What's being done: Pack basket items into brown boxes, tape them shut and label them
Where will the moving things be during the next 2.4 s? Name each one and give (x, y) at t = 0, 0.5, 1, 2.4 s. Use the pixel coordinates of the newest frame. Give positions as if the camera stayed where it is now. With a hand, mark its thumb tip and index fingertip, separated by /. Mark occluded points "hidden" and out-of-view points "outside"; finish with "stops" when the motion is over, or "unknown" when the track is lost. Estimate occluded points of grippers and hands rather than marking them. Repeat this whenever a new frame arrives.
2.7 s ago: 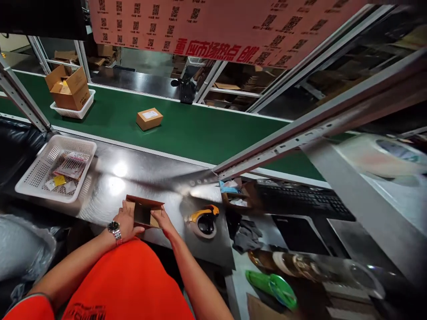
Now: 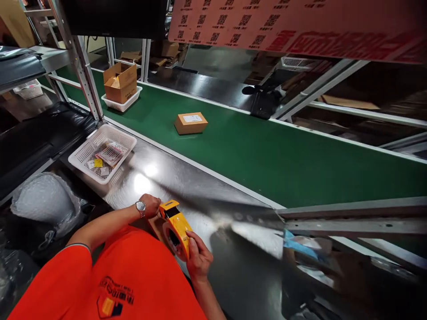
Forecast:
yellow tape dispenser: (176, 228) (173, 227) (171, 225) (179, 236)
left hand: (159, 208)/(159, 208) (159, 196)/(156, 206) (156, 198)/(152, 207) (155, 218)/(169, 208)
right hand: (189, 236)/(183, 233) (186, 239)/(180, 235) (175, 240)/(175, 229) (182, 255)/(180, 241)

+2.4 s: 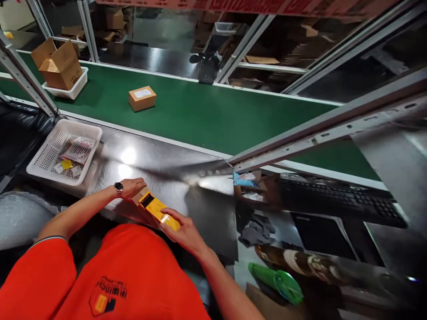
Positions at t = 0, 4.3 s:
small brown cardboard box: (139, 203) (121, 188)
yellow tape dispenser: (157, 211) (195, 190)
white plastic basket: (66, 151) (108, 164)
left hand: (137, 202)/(147, 188) (119, 188)/(118, 185)
right hand: (163, 225)/(160, 214) (135, 159)/(134, 157)

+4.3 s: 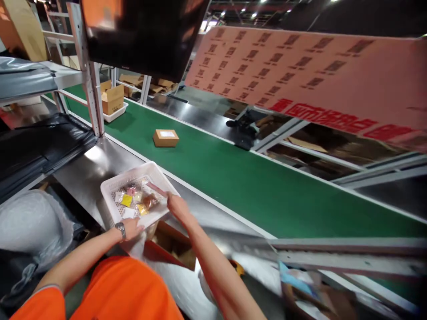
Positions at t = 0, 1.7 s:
left hand: (141, 226)/(138, 220) (136, 208)/(137, 204)
right hand: (168, 201)/(165, 198) (142, 211)/(143, 202)

